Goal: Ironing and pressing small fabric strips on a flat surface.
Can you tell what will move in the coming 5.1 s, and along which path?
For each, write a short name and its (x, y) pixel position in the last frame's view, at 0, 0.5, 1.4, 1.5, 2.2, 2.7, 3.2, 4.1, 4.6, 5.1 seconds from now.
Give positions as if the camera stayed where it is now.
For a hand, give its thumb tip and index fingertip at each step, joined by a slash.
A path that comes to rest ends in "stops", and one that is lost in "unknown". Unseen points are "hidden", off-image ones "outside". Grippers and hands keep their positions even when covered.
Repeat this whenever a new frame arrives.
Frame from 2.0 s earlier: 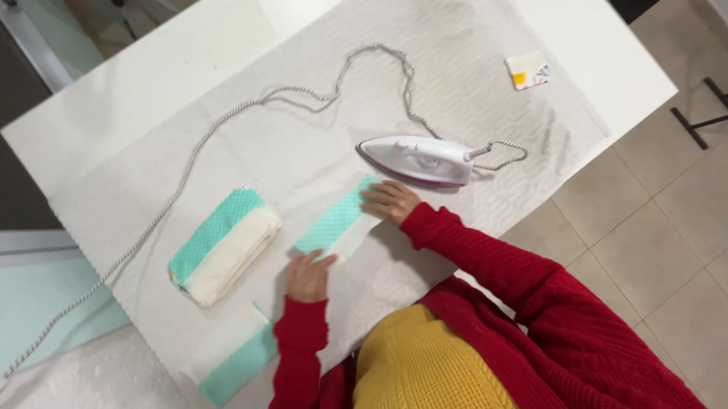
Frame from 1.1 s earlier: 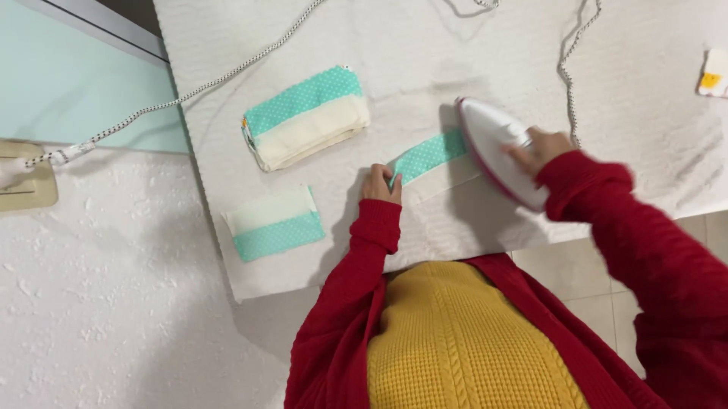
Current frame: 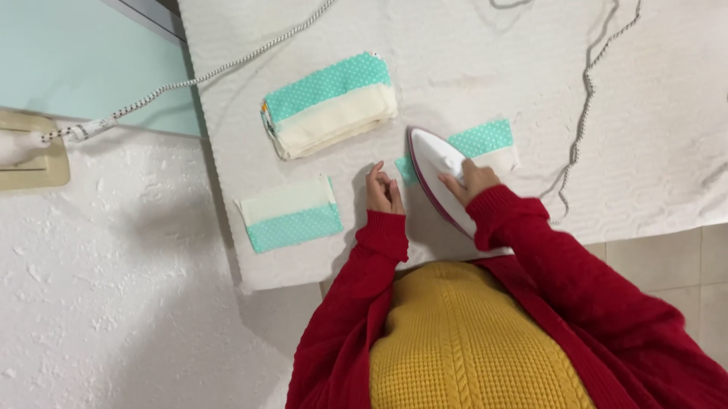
white and magenta iron: (447, 181) (438, 186) (481, 164) (482, 155) (509, 157) (493, 153) (443, 172) (569, 122) stops
teal and cream fabric strip: (478, 151) (478, 151) (442, 160) (444, 160) (457, 157) (447, 162) (468, 143) (473, 146) (441, 133) (449, 182)
left hand: (390, 181)/(380, 163) (387, 180)/(383, 169) (409, 168)/(388, 167) (409, 168)/(392, 169) (416, 174)/(411, 180) (415, 179)/(408, 178) (408, 173)/(407, 185) (416, 166)/(412, 162) (437, 173)/(444, 166) (433, 168)/(438, 156)
right hand: (442, 177)/(463, 174) (430, 186)/(454, 182) (482, 156)/(501, 162) (482, 147)/(501, 156) (510, 147)/(530, 156) (493, 142)/(512, 151) (438, 173)/(460, 174) (499, 138)/(497, 101) (451, 149)/(446, 143) (474, 140)/(471, 123)

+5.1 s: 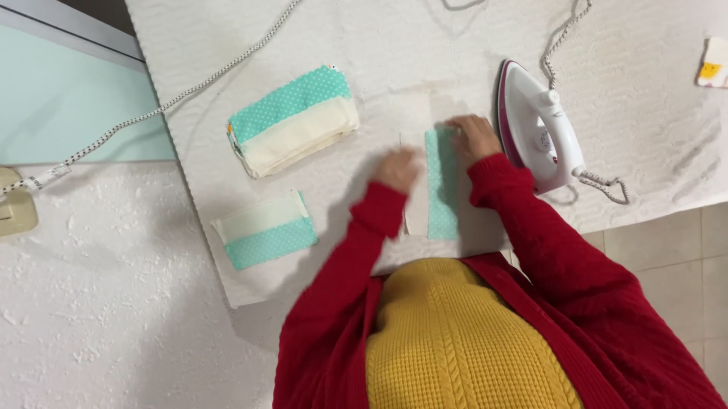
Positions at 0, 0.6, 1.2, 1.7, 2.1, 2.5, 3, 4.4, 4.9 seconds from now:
white and magenta iron: (538, 127) (538, 127) (538, 127) (538, 127) (538, 127) (538, 127) (538, 127) (496, 134) (487, 132)
left hand: (415, 170)/(420, 158) (412, 141)/(411, 133) (400, 140)/(409, 135) (398, 141)/(410, 129) (424, 135)/(436, 124) (428, 132)/(432, 128) (420, 137)/(443, 125) (409, 148)/(419, 136) (404, 150)/(414, 137)
right hand: (456, 139)/(451, 123) (440, 141)/(443, 130) (456, 131)/(455, 129) (459, 127)/(455, 126) (459, 126)/(456, 125) (461, 126)/(457, 125) (473, 132)/(465, 120) (487, 151)/(515, 133) (478, 149)/(505, 130)

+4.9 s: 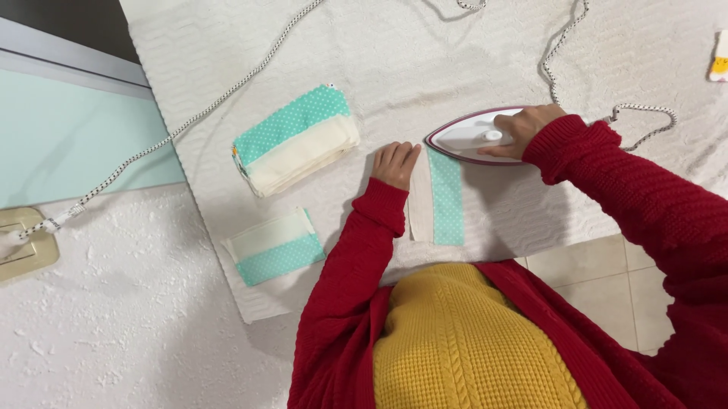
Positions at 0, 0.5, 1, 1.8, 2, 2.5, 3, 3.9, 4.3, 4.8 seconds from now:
white and magenta iron: (490, 136) (488, 135) (484, 130) (461, 116) (458, 119) (451, 121) (450, 122) (450, 138) (497, 133) (438, 138)
teal and cream fabric strip: (435, 195) (436, 194) (447, 185) stops
left hand: (407, 159)/(416, 146) (409, 155)/(412, 144) (400, 153)/(406, 145) (379, 172)/(386, 167) (384, 178)/(390, 179) (378, 182)/(384, 181) (379, 181)/(387, 181) (370, 176)/(372, 179) (367, 175)/(375, 172) (400, 181)/(376, 155)
right hand: (482, 155)/(509, 133) (478, 154)/(505, 131) (474, 148)/(501, 124) (447, 137)/(470, 110) (445, 144)/(471, 115) (442, 147)/(465, 120) (439, 146)/(466, 123) (439, 154)/(463, 129) (486, 140)/(515, 122) (433, 137)/(456, 130)

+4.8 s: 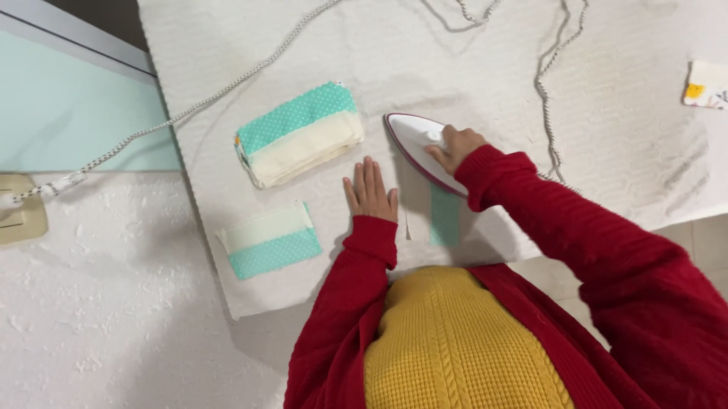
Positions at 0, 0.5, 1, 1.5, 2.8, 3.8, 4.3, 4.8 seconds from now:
white and magenta iron: (433, 151) (421, 140) (415, 138) (470, 148) (528, 127) stops
teal and cream fabric strip: (431, 208) (431, 208) (431, 208) (431, 208) (421, 187) (416, 199) stops
left hand: (394, 191)/(373, 164) (395, 191)/(386, 161) (395, 192)/(387, 163) (402, 162)/(401, 144) (403, 242)/(385, 222) (399, 157)/(394, 149) (403, 153)/(403, 136) (400, 155)/(410, 149)
right hand: (429, 149)/(449, 145) (417, 136)/(441, 136) (414, 133)/(436, 131) (466, 140)/(490, 138) (425, 149)/(431, 143) (433, 150)/(431, 138) (429, 143)/(426, 134) (432, 144)/(430, 135)

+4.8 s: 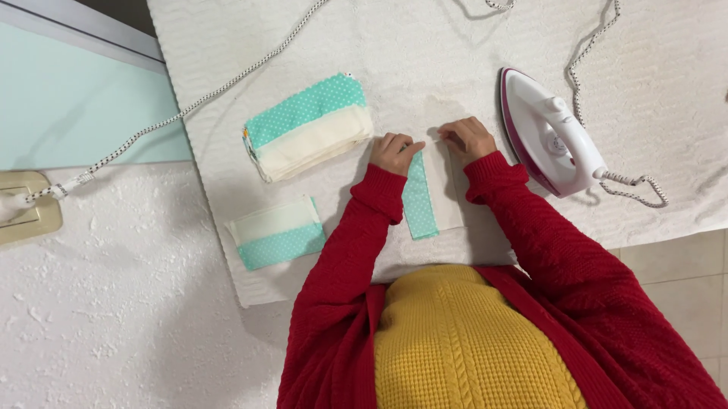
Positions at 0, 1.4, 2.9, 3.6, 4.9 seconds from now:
white and magenta iron: (548, 132) (548, 132) (491, 140) (505, 133) (453, 131)
left hand: (411, 151)/(421, 145) (399, 153)/(435, 140) (392, 154)/(399, 150) (389, 159)/(415, 151) (385, 165)/(392, 159)
right hand: (445, 139)/(443, 131) (460, 145)/(448, 141) (479, 156)/(509, 139) (496, 145)/(524, 129) (444, 152)/(465, 126)

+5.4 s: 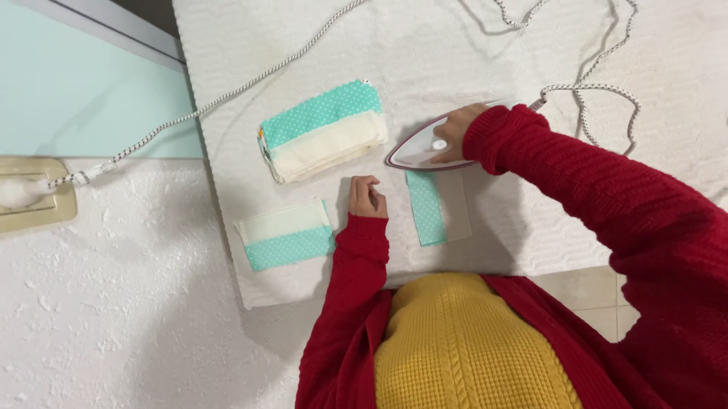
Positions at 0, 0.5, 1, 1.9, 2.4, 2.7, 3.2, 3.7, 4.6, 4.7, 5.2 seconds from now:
white and magenta iron: (441, 142) (427, 140) (426, 125) (422, 128) (425, 122) (426, 120) (497, 121) (434, 142) (507, 128) stops
teal and cream fabric strip: (439, 202) (439, 202) (445, 181) (450, 186) (454, 184) (443, 178) (423, 192) (423, 192) (422, 189) (422, 192) (365, 197)
left hand: (370, 190)/(374, 182) (373, 188)/(376, 179) (442, 229)/(451, 225) (446, 216)/(459, 213) (448, 217)/(461, 213) (447, 215)/(453, 212) (418, 191)/(410, 159) (399, 174)/(387, 145) (419, 148)/(415, 142) (421, 145)/(416, 142) (342, 173)/(329, 160)
right hand: (434, 165)/(455, 142) (419, 159)/(436, 135) (418, 142)/(438, 116) (416, 144)/(437, 123) (419, 140)/(441, 120) (421, 139)/(438, 116) (481, 122)/(512, 108) (424, 138)/(448, 135) (480, 138)/(502, 118) (460, 160)/(475, 141) (415, 218)/(402, 188)

